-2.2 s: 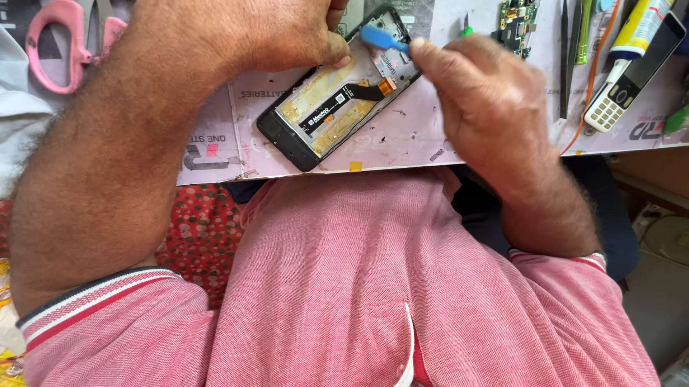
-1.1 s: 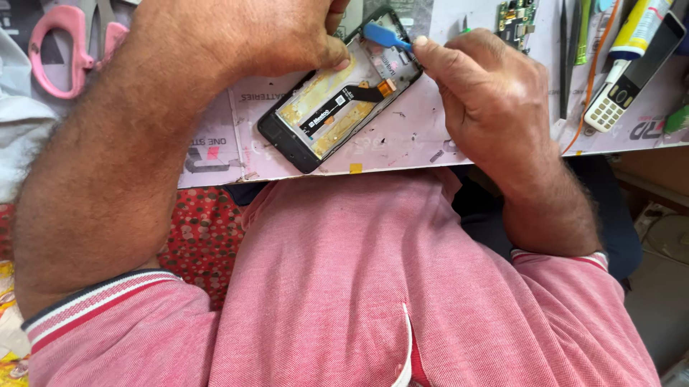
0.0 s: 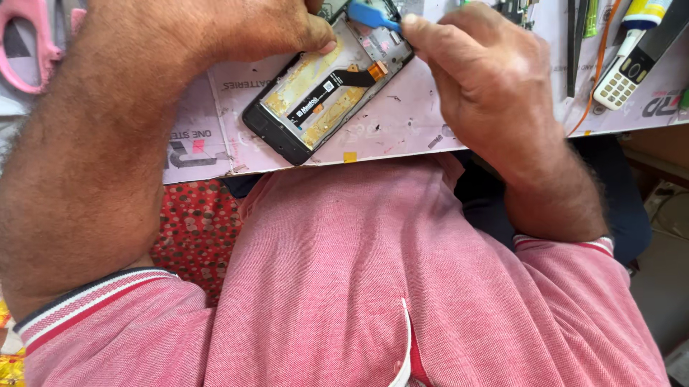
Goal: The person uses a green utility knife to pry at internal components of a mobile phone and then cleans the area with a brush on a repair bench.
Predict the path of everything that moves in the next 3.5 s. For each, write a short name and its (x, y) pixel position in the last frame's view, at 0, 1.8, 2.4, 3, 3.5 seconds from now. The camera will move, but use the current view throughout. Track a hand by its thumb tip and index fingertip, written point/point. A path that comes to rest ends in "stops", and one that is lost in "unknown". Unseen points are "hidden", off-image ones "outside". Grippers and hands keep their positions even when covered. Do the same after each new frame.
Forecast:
blue toothbrush: (410, 32) (425, 50) (441, 43) (421, 62) (421, 62)
green utility knife: (463, 16) (463, 16) (463, 16) (463, 16) (479, 54)
opened smartphone frame: (328, 80) (330, 78) (320, 80) (318, 83) (313, 78)
left hand: (323, 37)/(295, 21) (312, 49)/(287, 23) (311, 57)/(293, 23) (308, 57)/(290, 24) (309, 49)/(293, 23)
right hand: (444, 33)/(424, 21) (437, 66)/(428, 52) (445, 57)/(461, 40) (462, 57)/(475, 56) (469, 64)/(484, 51)

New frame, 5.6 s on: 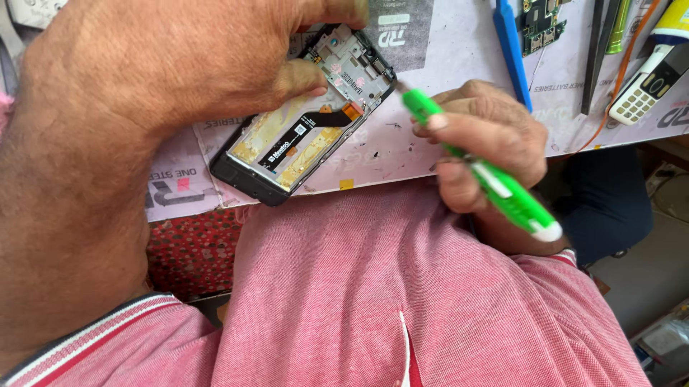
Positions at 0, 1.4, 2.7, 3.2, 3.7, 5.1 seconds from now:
green utility knife: (479, 164) (453, 119) (449, 131) (444, 136) (446, 134) (451, 133)
left hand: (331, 76)/(340, 18) (337, 63)/(341, 20) (335, 73)/(342, 24) (335, 76)/(346, 28) (333, 79)/(343, 29) (327, 76)/(343, 23)
right hand: (440, 156)/(444, 120) (418, 108)/(435, 97) (416, 109)/(436, 102) (409, 109)/(431, 106) (411, 105)/(433, 102) (414, 103)/(436, 99)

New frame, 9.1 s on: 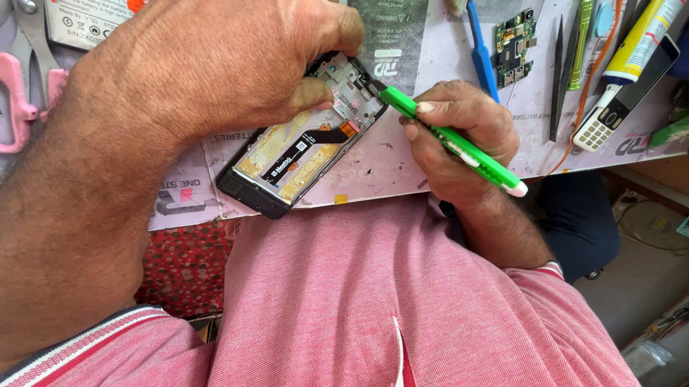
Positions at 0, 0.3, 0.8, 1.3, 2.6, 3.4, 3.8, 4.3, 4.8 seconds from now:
green utility knife: (452, 140) (452, 142) (451, 141) (459, 139) (467, 44) (466, 39) (519, 23) (503, 65) (488, 71)
opened smartphone frame: (303, 135) (303, 136) (302, 134) (302, 132) (289, 50) (287, 45) (311, 4) (305, 56) (306, 69)
left hand: (327, 95)/(342, 51) (328, 96)/(343, 51) (328, 93)/(343, 48) (319, 90)/(339, 45) outside outside outside (345, 14)/outside (346, 26)/outside
right hand: (407, 118)/(427, 113) (408, 117)/(429, 112) (406, 118)/(428, 113) (415, 118)/(435, 112) (408, 25)/(425, 1) (406, 18)/outside outside (451, 43)/(485, 25) (434, 51)/(466, 35)

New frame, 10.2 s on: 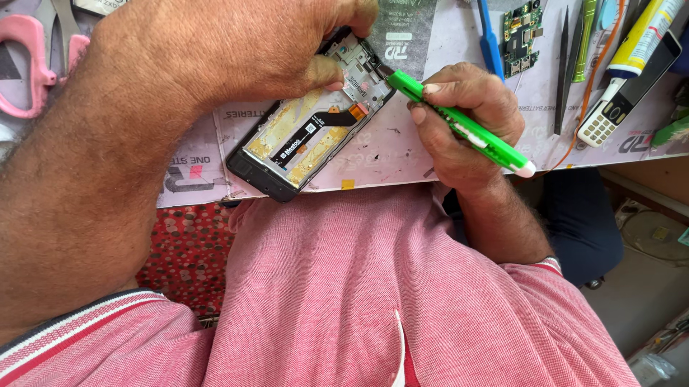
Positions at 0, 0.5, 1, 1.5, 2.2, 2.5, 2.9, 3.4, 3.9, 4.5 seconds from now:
green utility knife: (460, 121) (460, 122) (457, 127) (456, 126) (464, 122) (482, 123) (458, 139) (460, 136) stops
left hand: (341, 85)/(355, 32) (342, 84)/(352, 33) (341, 85)/(351, 40) (344, 86)/(353, 40) (345, 84)/(354, 39) (345, 86)/(351, 36) (344, 89)/(353, 47) (345, 86)/(353, 44) stops
right hand: (416, 103)/(437, 95) (417, 106)/(440, 96) (415, 107)/(438, 98) (414, 108)/(436, 96) (423, 105)/(448, 92) (440, 102)/(463, 90) (420, 116)/(438, 108) stops

